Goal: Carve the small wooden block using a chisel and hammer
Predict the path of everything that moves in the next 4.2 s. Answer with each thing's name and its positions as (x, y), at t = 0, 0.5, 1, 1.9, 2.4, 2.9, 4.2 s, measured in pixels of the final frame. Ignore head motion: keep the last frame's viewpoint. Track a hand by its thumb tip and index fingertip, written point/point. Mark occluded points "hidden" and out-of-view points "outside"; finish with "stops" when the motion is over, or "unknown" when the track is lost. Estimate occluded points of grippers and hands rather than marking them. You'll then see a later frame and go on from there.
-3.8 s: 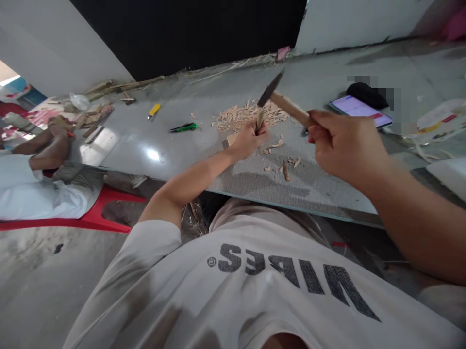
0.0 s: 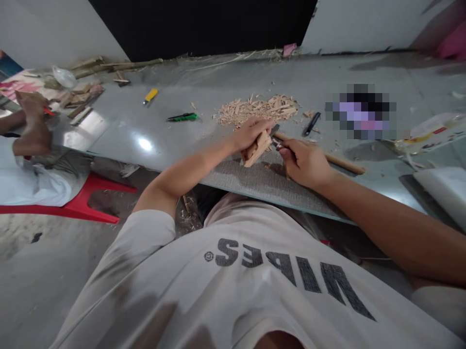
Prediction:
wooden-handled hammer: (326, 158) (326, 158) (326, 158) (326, 158) (326, 158) (326, 158) (298, 140)
slim chisel: (280, 145) (282, 144) (285, 140) (296, 134) (292, 137) (297, 134) (267, 121)
small wooden block: (257, 148) (258, 150) (259, 149) (261, 133) (257, 145) (258, 149) (253, 148)
left hand: (284, 113)/(261, 137) (274, 126)/(262, 139) (281, 122)/(267, 135) (262, 142)/(251, 129) (263, 149)/(251, 134) (256, 161)/(255, 150) (280, 124)/(272, 126)
right hand: (278, 149)/(275, 151) (275, 146)/(280, 159) (285, 139)/(280, 153) (288, 137)/(286, 132) (285, 138)/(284, 139) (287, 135)/(285, 132) (298, 145)/(305, 144)

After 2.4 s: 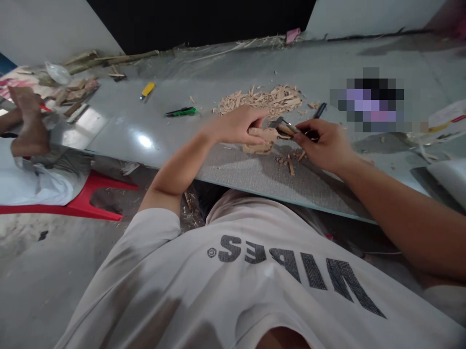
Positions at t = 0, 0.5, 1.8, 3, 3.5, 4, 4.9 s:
wooden-handled hammer: (291, 134) (291, 134) (300, 134) (328, 85) (357, 68) (297, 130) (309, 105)
slim chisel: (296, 130) (300, 127) (269, 114) (269, 116) (267, 115) stops
left hand: (265, 144)/(253, 127) (257, 156)/(257, 144) (283, 116)/(274, 119) (284, 120)/(271, 123) (283, 121)/(267, 125) (281, 124)/(267, 125) (279, 128)/(265, 126)
right hand: (288, 131)/(287, 132) (290, 128)/(288, 125) (301, 139)/(308, 137) (339, 95)/(323, 119) (361, 88)/(333, 114) (306, 123)/(310, 137) (326, 103)/(317, 130)

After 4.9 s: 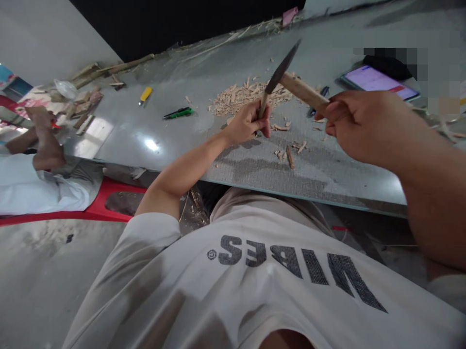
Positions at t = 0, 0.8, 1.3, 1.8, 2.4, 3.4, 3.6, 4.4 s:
wooden-handled hammer: (304, 92) (303, 92) (361, 48) (303, 96) hidden (324, 70) (324, 71) (322, 74)
left hand: (278, 120)/(263, 119) (280, 119)/(267, 123) (281, 121)/(266, 122) (282, 122)/(267, 123) (281, 120)/(268, 125) (279, 102)/(266, 119) (281, 107)/(268, 123) (273, 118)/(263, 125)
right hand: (320, 87)/(317, 117) (319, 94)/(314, 117) (350, 79)/(325, 108) (315, 98)/(315, 122) unknown

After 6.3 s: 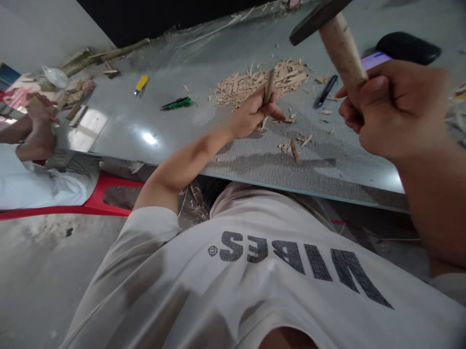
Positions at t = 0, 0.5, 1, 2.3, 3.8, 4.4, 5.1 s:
wooden-handled hammer: (344, 54) (338, 58) (307, 91) (311, 87) (320, 72) (309, 81) (314, 80)
slim chisel: (267, 98) (267, 97) (271, 103) (270, 104) (266, 101) (266, 100) (270, 118)
right hand: (367, 73)/(334, 101) (361, 80)/(329, 103) (331, 97)/(318, 115) (318, 100)/(317, 118) (342, 89)/(322, 110) (331, 99)/(313, 115) (330, 92)/(316, 113)

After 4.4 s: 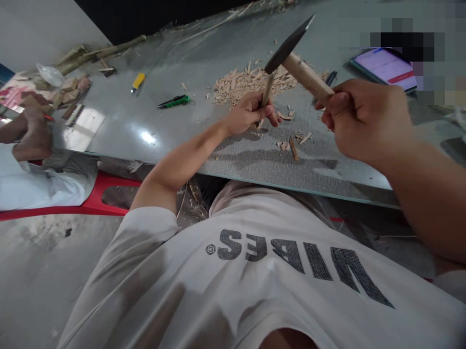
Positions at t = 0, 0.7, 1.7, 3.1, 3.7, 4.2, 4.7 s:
wooden-handled hammer: (309, 78) (313, 77) (323, 66) (344, 51) (349, 51) (346, 51) (327, 61)
slim chisel: (265, 98) (269, 116) hidden (270, 94) (270, 91) stops
left hand: (279, 103)/(268, 113) (285, 119)/(277, 127) unknown
right hand: (331, 96)/(312, 113) (330, 89)/(316, 110) (341, 83)/(317, 105) (370, 72)/(332, 96) (375, 69)/(334, 93) (370, 71)/(332, 95) (347, 80)/(324, 105)

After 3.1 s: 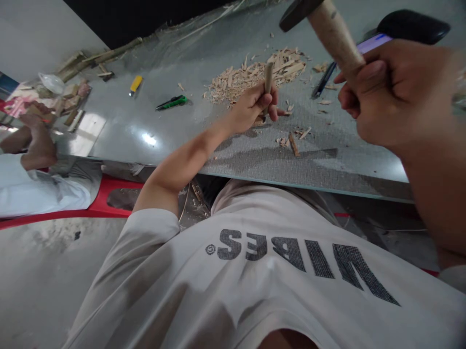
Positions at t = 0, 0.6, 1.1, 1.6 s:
wooden-handled hammer: (338, 41) (344, 40) (341, 40) (322, 52)
left hand: (288, 84)/(275, 102) (280, 83)/(274, 103) (277, 80)/(273, 100) (279, 77)/(271, 103)
right hand: (365, 60)/(330, 88) (371, 57)/(332, 85) (366, 60)/(330, 87) (341, 71)/(321, 98)

